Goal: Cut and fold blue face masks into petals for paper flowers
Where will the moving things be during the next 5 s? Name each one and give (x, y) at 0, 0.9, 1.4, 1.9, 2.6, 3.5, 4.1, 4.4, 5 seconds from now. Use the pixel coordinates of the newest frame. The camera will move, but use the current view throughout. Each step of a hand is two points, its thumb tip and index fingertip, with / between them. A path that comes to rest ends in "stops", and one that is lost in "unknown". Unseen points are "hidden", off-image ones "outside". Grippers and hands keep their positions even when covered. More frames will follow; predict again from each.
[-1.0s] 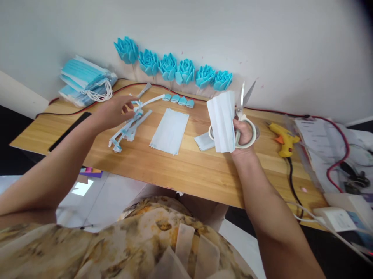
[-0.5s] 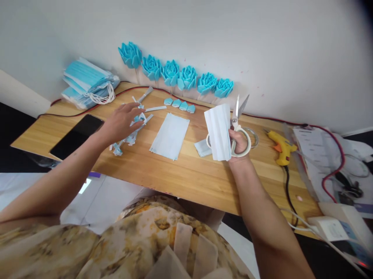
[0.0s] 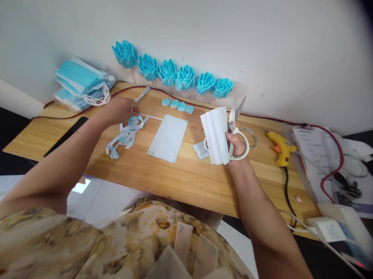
trimmed blue and white face mask: (216, 136) (216, 134) (216, 133) (214, 135) (211, 136) (187, 129) (197, 136) (200, 136) (196, 125)
white-handled scissors: (233, 129) (234, 130) (234, 129) (230, 130) (228, 130) (221, 132) (231, 134) stops
right hand: (224, 133)/(221, 125) (226, 131)/(220, 131) (224, 132)/(220, 128) (223, 131)/(217, 127) (220, 133)/(214, 130) (220, 134)/(223, 126) (216, 130)/(216, 145) (221, 128)/(220, 144) (211, 130)/(211, 144)

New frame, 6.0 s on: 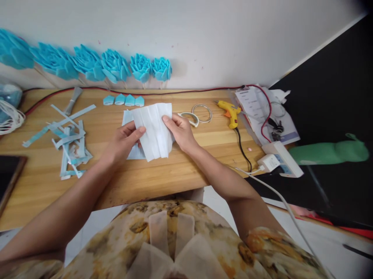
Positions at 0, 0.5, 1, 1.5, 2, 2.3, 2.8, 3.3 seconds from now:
trimmed blue and white face mask: (153, 131) (149, 132) (142, 131) (150, 123) (152, 122) (151, 124) (149, 127) (148, 129)
left hand: (146, 129)/(145, 132) (133, 118)/(138, 126) (127, 115)/(134, 121) (145, 126)/(142, 129) (140, 121)/(140, 133) (140, 122)/(140, 127) (139, 123)/(138, 122) (132, 125)/(135, 128)
right hand: (163, 115)/(164, 126) (165, 115)/(171, 129) (159, 121)/(169, 133) (166, 115)/(171, 129) (166, 116)/(173, 129) (166, 116)/(173, 130) (164, 116)/(173, 129) (164, 121)/(158, 121)

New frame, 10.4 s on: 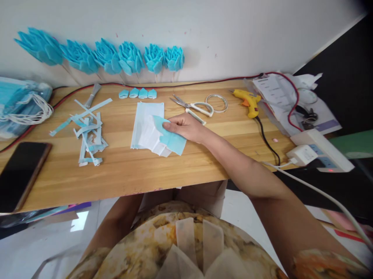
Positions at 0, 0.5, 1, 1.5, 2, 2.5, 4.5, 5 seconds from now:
trimmed blue and white face mask: (164, 136) (184, 107) (170, 118) (169, 100) (165, 115) (164, 113) (166, 125) (162, 108)
right hand: (161, 126)/(176, 135) (188, 88)/(185, 103) (175, 100)/(172, 107) (172, 83)/(176, 91) (180, 95)/(178, 80) (178, 103)/(182, 102) (169, 104)/(170, 104) (176, 97)/(176, 84)

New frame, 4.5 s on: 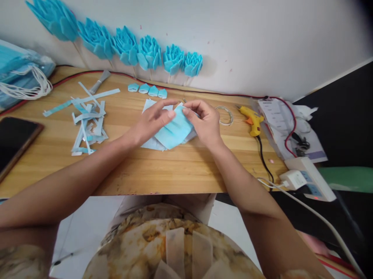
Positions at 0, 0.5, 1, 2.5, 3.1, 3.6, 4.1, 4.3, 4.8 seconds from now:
trimmed blue and white face mask: (174, 128) (173, 110) (174, 111) (161, 102) (164, 113) (170, 129) (172, 130) (174, 133) (181, 125)
left hand: (176, 114)/(178, 108) (163, 106)/(161, 90) unknown
right hand: (182, 108)/(182, 109) (190, 103)/(191, 89) (194, 100)/(191, 104) (173, 122)/(182, 126) (177, 114)/(174, 121) (180, 112)/(182, 121) (181, 110)/(179, 116) (181, 111)/(182, 119) (191, 104)/(190, 113)

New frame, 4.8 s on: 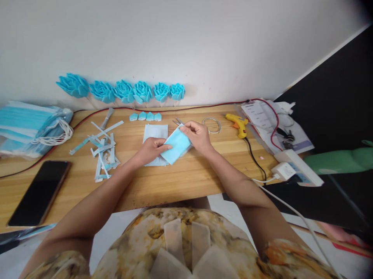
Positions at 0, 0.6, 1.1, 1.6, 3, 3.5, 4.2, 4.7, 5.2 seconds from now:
trimmed blue and white face mask: (176, 144) (176, 144) (174, 151) (172, 128) (175, 119) (183, 123) (188, 126) (187, 126) (184, 134)
left hand: (174, 147)/(164, 153) (174, 146)/(161, 153) (177, 144)/(177, 141) (173, 121)/(172, 123) (179, 109)/(175, 113) (187, 124)/(185, 116) (179, 132)/(175, 137) (175, 133)/(169, 137) (186, 127)/(183, 131)
right hand: (180, 127)/(182, 133) (180, 127)/(182, 132) (175, 133)/(179, 137) (174, 135)/(172, 131) (184, 122)/(184, 126) (191, 116)/(191, 124) (197, 112)/(195, 118) (198, 111)/(196, 117) (185, 122)/(186, 122)

